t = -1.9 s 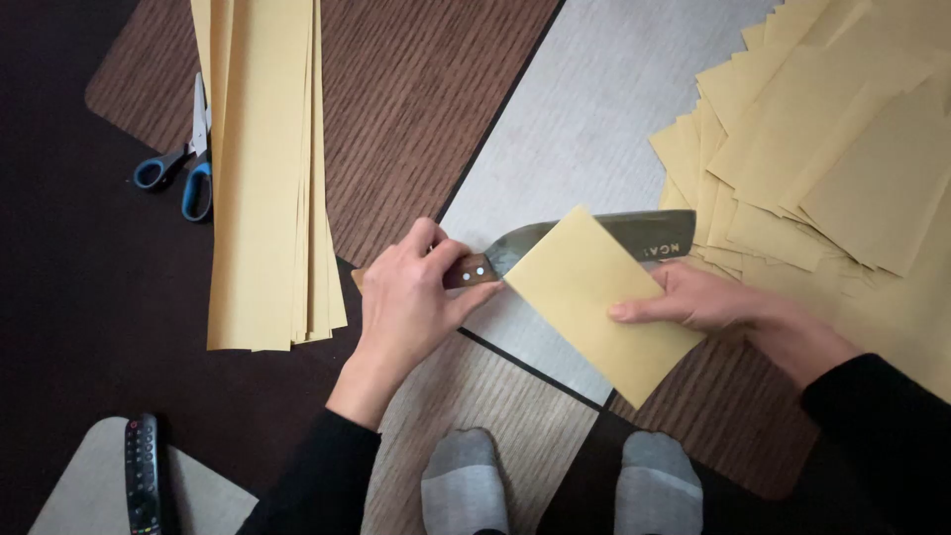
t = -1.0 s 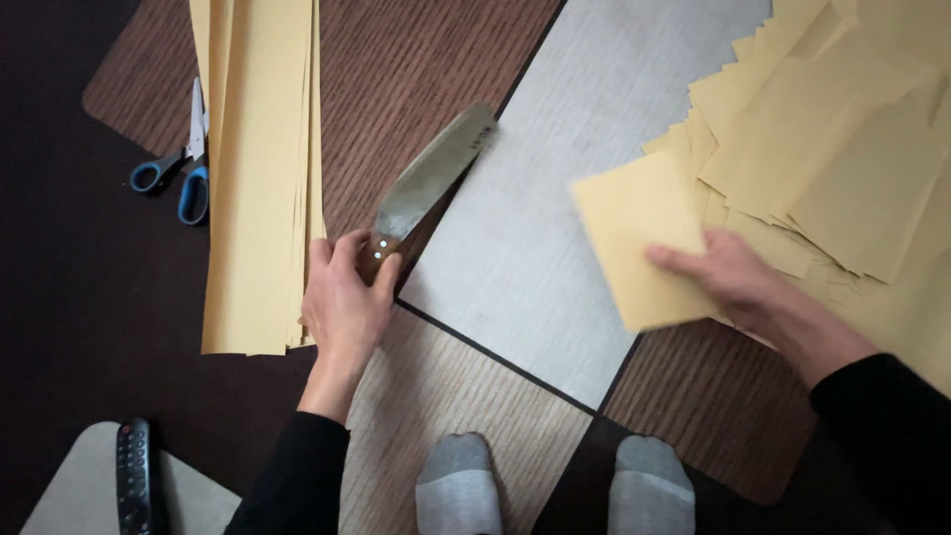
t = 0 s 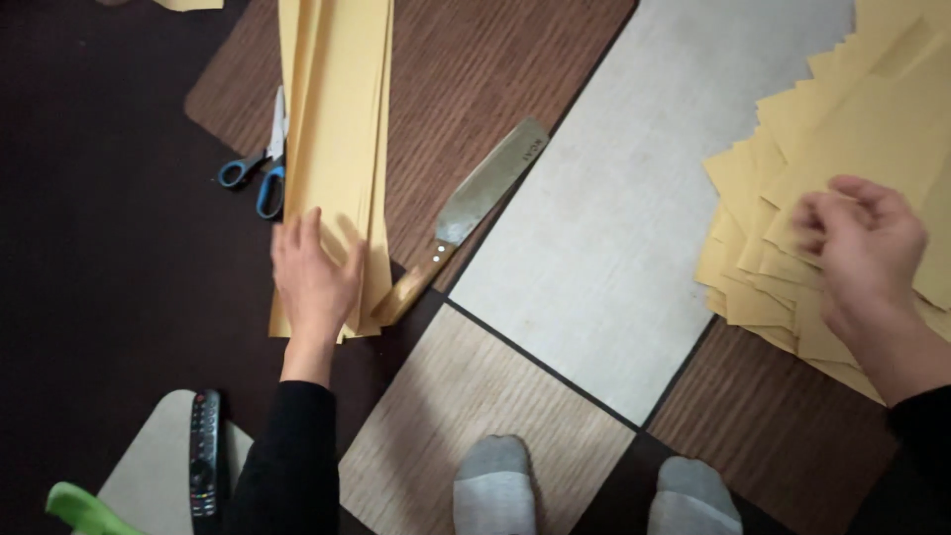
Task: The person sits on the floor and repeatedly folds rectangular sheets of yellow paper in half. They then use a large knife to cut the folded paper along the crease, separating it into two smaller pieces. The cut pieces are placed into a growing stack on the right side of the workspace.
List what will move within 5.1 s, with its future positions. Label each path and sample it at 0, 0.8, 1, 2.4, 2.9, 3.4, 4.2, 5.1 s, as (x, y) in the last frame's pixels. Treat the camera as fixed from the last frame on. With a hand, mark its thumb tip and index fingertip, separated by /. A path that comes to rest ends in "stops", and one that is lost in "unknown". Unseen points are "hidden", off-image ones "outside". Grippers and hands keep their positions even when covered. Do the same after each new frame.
long yellow paper strip: (339, 141) (379, 143) (427, 128) (549, 118) (447, 160) (398, 212) (561, 229) (562, 228)
left hand: (360, 240)/(314, 210) (406, 240)/(386, 262) (468, 228)/(455, 254) (492, 116)/(520, 117) (328, 147)/(324, 141) (213, 153)/(182, 143) (616, 297)/(627, 250) (618, 292)/(635, 252)
right hand: (816, 198)/(837, 186) (658, 252)/(646, 246) (614, 274)/(615, 235) (768, 256)/(729, 277) (757, 244)/(754, 269) (725, 255)/(716, 265) (683, 270)/(672, 274) (680, 266)/(677, 279)

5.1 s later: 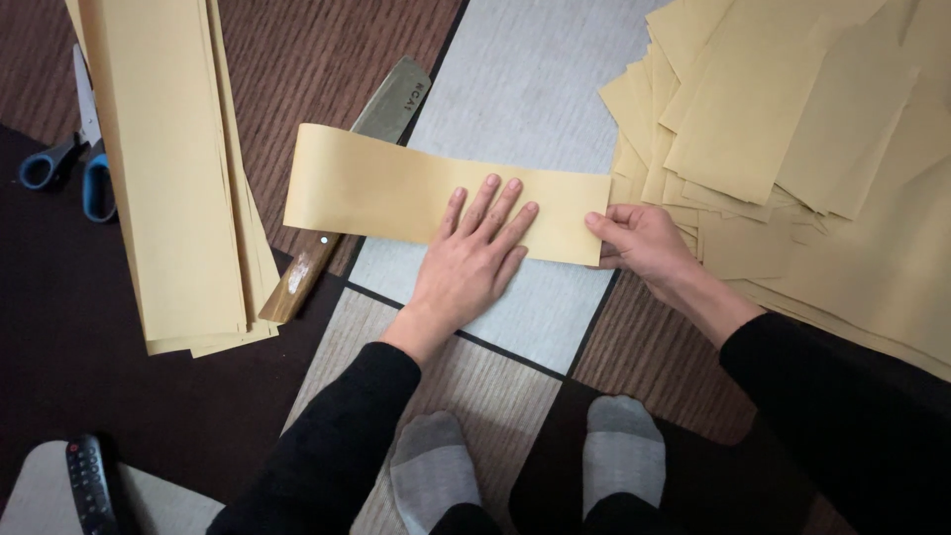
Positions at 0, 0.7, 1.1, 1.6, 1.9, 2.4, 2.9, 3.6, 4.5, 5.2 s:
long yellow paper strip: (446, 199) (446, 198) (446, 199) (461, 213) (548, 215) (555, 219) (554, 220) (591, 219) (569, 216) (636, 216)
left hand: (527, 251)/(538, 206) (529, 250)/(539, 204) (528, 250)/(540, 205) (537, 252)/(542, 206) (548, 266)/(553, 213) (507, 259)/(513, 202) (444, 256)/(437, 192) (461, 246)/(453, 185) (496, 241)/(494, 186) (492, 240)/(491, 186)
right hand: (587, 213)/(586, 226) (588, 213)/(585, 223) (586, 213)/(585, 226) (603, 218)/(607, 229) (688, 222)/(687, 229) (693, 223)/(695, 235) (693, 224)/(694, 232) (738, 225)/(734, 225) (563, 181)/(568, 171) (516, 224)/(499, 193)

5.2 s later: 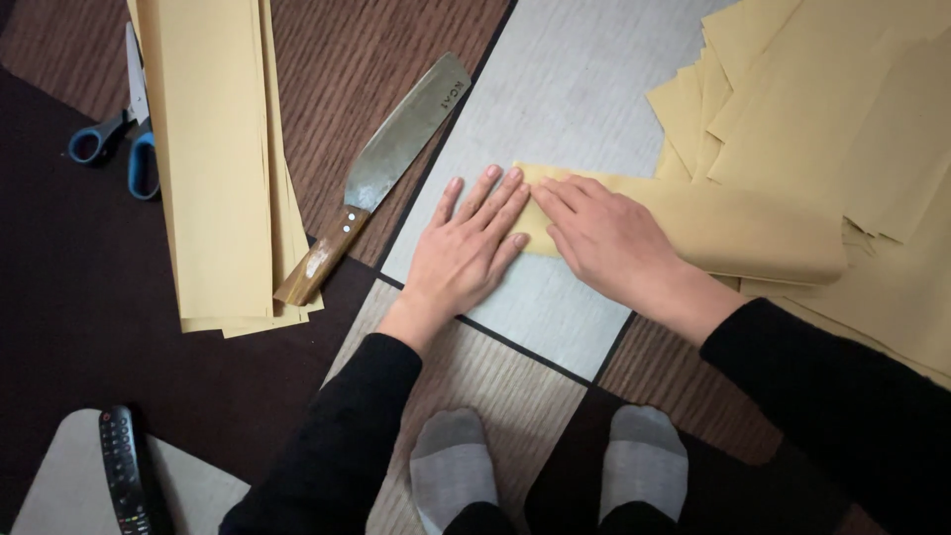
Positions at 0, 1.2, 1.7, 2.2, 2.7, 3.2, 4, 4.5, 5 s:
long yellow paper strip: (676, 224) (675, 224) (674, 223) (674, 222) (682, 224) (678, 223) (675, 227) (669, 244) (645, 259)
left hand: (525, 240)/(527, 185) (517, 311)/(522, 256) (516, 311)/(519, 255) (515, 311)/(520, 255) (521, 250)/(523, 205) (528, 300)/(534, 247) (509, 226)/(488, 208) (499, 210)/(503, 214) (476, 198)/(478, 189)
right hand: (550, 225)/(534, 193) (528, 263)/(499, 221) (530, 232)/(508, 201) (536, 203)/(512, 175) (542, 206)/(511, 171) (538, 212)/(523, 157) (566, 269)/(564, 203) (573, 277)/(582, 259) (577, 225)/(594, 241)

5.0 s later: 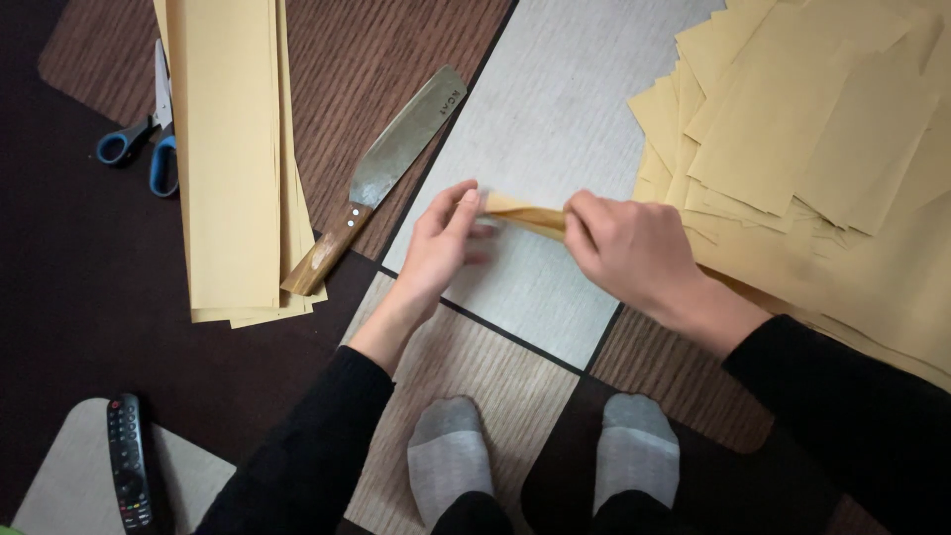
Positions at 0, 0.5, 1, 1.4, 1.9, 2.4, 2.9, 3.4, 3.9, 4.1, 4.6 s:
large knife with wooden handle: (373, 177) (373, 177) (373, 177) (373, 177) (373, 177) (374, 180) (414, 188) (434, 218) (442, 216) (466, 212) (485, 201)
long yellow paper strip: (632, 245) (622, 300) (594, 301) (600, 300) (608, 293) (641, 277) (656, 263) (664, 257) (656, 259) (633, 263) (616, 266)
left hand: (474, 191)/(477, 188) (495, 200)/(485, 204) (501, 201)/(503, 209) (499, 202)/(500, 213) (498, 207)/(500, 211) (374, 233)/(336, 182) (410, 236)/(376, 210) (419, 255)/(388, 240) (424, 254)/(395, 235) (447, 259)/(422, 229) (469, 243)/(443, 216)
right hand: (567, 214)/(584, 230) (554, 234)/(557, 237) (557, 254)/(562, 268) (562, 279)/(573, 283) (570, 278)/(582, 278) (626, 237)/(618, 248) (638, 219)/(627, 229) (660, 208)/(637, 216) (647, 216)/(627, 217) (615, 218)/(616, 226) (594, 230)/(599, 237)

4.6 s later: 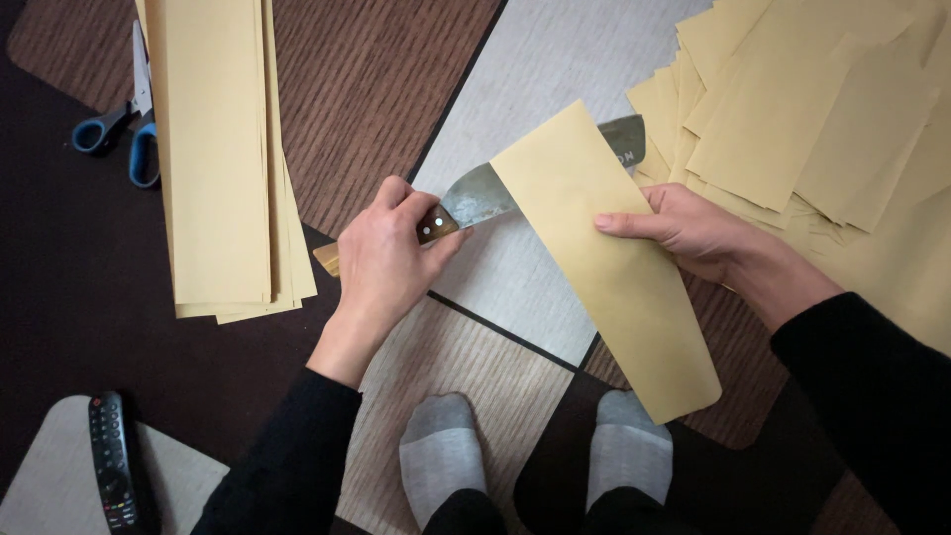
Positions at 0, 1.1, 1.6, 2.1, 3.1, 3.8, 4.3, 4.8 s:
large knife with wooden handle: (480, 196) (481, 204) (457, 207) (474, 206) (455, 204) (487, 207) (478, 208) (470, 200)
long yellow paper strip: (612, 263) (612, 268) (635, 263) (620, 272) (639, 274) (617, 284) (636, 276) (633, 277)
left hand: (463, 238)/(437, 210) (460, 242)/(437, 213) (434, 252)/(413, 222) (449, 246)/(429, 217) (431, 248)/(407, 215) (464, 248)/(442, 217) (465, 242)/(438, 219) (453, 235)/(428, 209)
right hand: (590, 227)/(596, 233) (588, 243)/(598, 246) (615, 227)/(622, 235) (600, 245)/(609, 250) (620, 243)/(624, 248) (593, 261)/(605, 260) (621, 247)/(612, 257) (617, 252)/(612, 260)

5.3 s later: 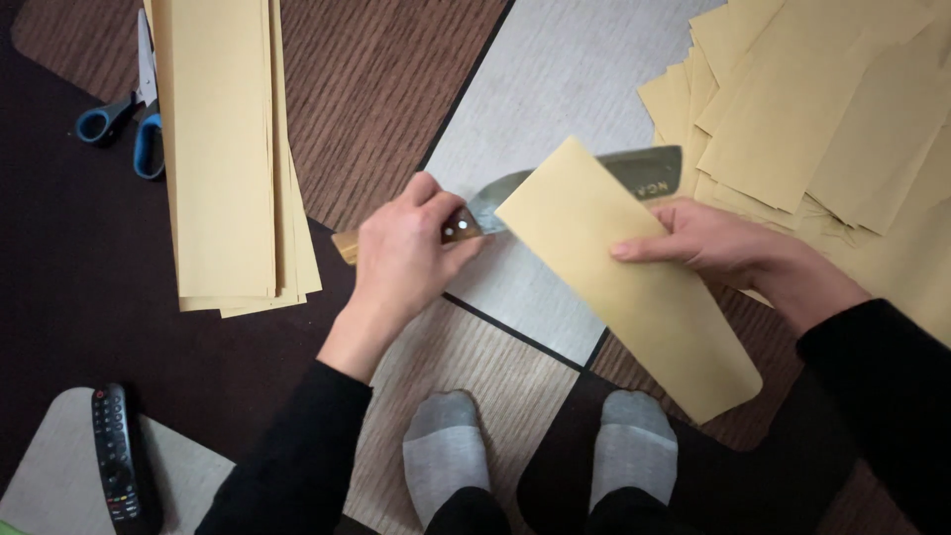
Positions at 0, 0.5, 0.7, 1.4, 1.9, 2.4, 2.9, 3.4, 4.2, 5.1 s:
large knife with wooden handle: (504, 204) (468, 199) (484, 206) (437, 174) (385, 166) stops
long yellow paper strip: (633, 279) (658, 282) (655, 284) (649, 284) (690, 219) (540, 192) (490, 164) (433, 178) (526, 210) (524, 213)
left hand: (481, 238)/(460, 215) (446, 242)/(423, 210) (460, 249)/(443, 220) (424, 224)/(394, 200) (390, 201)/(351, 166) (534, 192)/(544, 165) (420, 138)/(442, 145) (357, 147)/(340, 131) (548, 262)/(556, 210) (493, 236)/(482, 183)
right hand: (617, 258)/(611, 262) (636, 253)/(645, 259) (624, 259)/(634, 263) (611, 268)/(625, 264) (683, 159)/(720, 198) (526, 232)/(498, 171) (562, 233)/(583, 175) (601, 224)/(602, 230) (595, 219)/(583, 242) (580, 232)/(586, 248)

